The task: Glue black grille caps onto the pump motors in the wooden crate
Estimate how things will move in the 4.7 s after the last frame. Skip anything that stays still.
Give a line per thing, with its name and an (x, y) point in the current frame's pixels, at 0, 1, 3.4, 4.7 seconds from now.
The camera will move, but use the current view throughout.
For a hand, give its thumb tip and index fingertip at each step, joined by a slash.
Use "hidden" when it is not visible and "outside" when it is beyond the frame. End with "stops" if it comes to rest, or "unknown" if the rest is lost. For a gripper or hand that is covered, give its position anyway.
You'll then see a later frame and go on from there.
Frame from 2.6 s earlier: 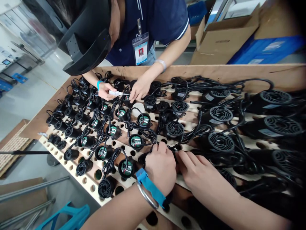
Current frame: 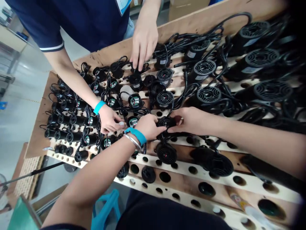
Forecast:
translucent white plastic bottle: (126, 93) (126, 93) (172, 69) (170, 121)
left hand: (166, 128)/(159, 130) (162, 123)/(159, 133) (177, 133)/(158, 126) (186, 158)/(177, 142)
right hand: (168, 129)/(171, 124) (163, 122)/(172, 127) (180, 46)/(154, 67) (159, 132)/(162, 115)

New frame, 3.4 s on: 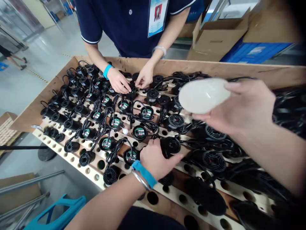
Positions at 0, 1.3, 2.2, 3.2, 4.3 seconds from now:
translucent white plastic bottle: (203, 96) (180, 142) (179, 145) (200, 130) outside
left hand: (182, 154)/(163, 142) (183, 182)/(177, 164) (184, 193)/(179, 172) (188, 175)/(176, 147) (195, 179)/(173, 148)
right hand: (220, 80)/(185, 87) (167, 148)/(175, 133) (164, 149)/(171, 138) (190, 130)/(192, 126) (286, 186)/(289, 160)

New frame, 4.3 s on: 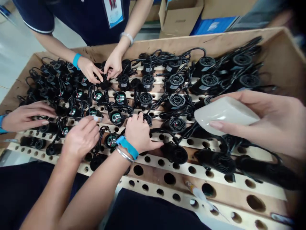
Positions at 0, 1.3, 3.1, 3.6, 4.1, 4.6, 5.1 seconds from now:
translucent white plastic bottle: (225, 116) (282, 191) outside (184, 117) (149, 106) (146, 109) (164, 98)
left hand: (162, 143)/(145, 124) (175, 147)/(144, 116) (178, 155)/(144, 118) (183, 166)/(146, 122) (182, 159)/(150, 124) (183, 161)/(151, 126) (184, 164)/(149, 124)
right hand: (205, 123)/(212, 106) (244, 185)/(280, 168) outside (181, 113)/(177, 106) (141, 101)/(144, 102) (138, 108)/(141, 105) (160, 90)/(157, 94)

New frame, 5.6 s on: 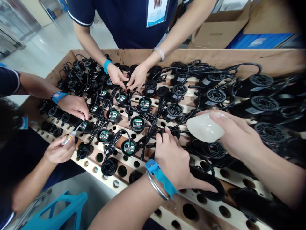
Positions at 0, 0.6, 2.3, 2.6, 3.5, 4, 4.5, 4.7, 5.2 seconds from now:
translucent white plastic bottle: (207, 127) (197, 127) hidden (158, 115) (155, 114) stops
small glue bottle with yellow label: outside outside outside outside outside outside outside outside (164, 182)
left hand: (226, 192)/(176, 139) (216, 191)/(176, 136) (212, 189)/(176, 132) (214, 189)/(175, 132) (213, 189)/(177, 131) (205, 185)/(176, 131) outside/(164, 218) outside/(126, 213) (122, 166)/(116, 151)
right hand: (206, 113)/(201, 118) (195, 116)/(191, 121) unknown

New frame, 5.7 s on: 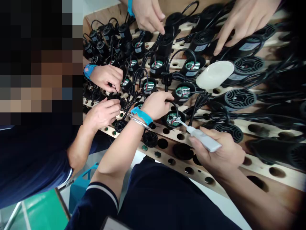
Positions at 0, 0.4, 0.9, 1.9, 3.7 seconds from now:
small glue bottle with yellow label: (206, 140) (197, 136) (197, 135) (207, 143) (241, 104)
left hand: (166, 103)/(174, 100) (170, 102)/(176, 101) (170, 102)/(176, 102) (158, 154)/(163, 144) (156, 123)/(169, 109)
right hand: (186, 135)/(189, 133) (182, 134)/(188, 129) (183, 133)/(189, 130) (191, 139)/(189, 135) (222, 96)/(226, 113)

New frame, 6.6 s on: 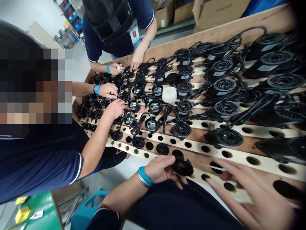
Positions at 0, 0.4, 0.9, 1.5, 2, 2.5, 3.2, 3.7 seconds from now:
small glue bottle with yellow label: hidden (215, 163) (245, 173) outside outside outside hidden hidden
black round grille cap: (182, 167) (155, 147) (158, 149) (193, 155) (195, 156) (197, 159) (165, 155) (166, 157)
left hand: (172, 156)/(185, 167) (152, 141)/(161, 151) (153, 143)/(161, 150) (183, 147)/(187, 156) (185, 148)/(187, 155) (190, 149)/(194, 159) (157, 147)/(169, 155) (156, 148)/(168, 156)

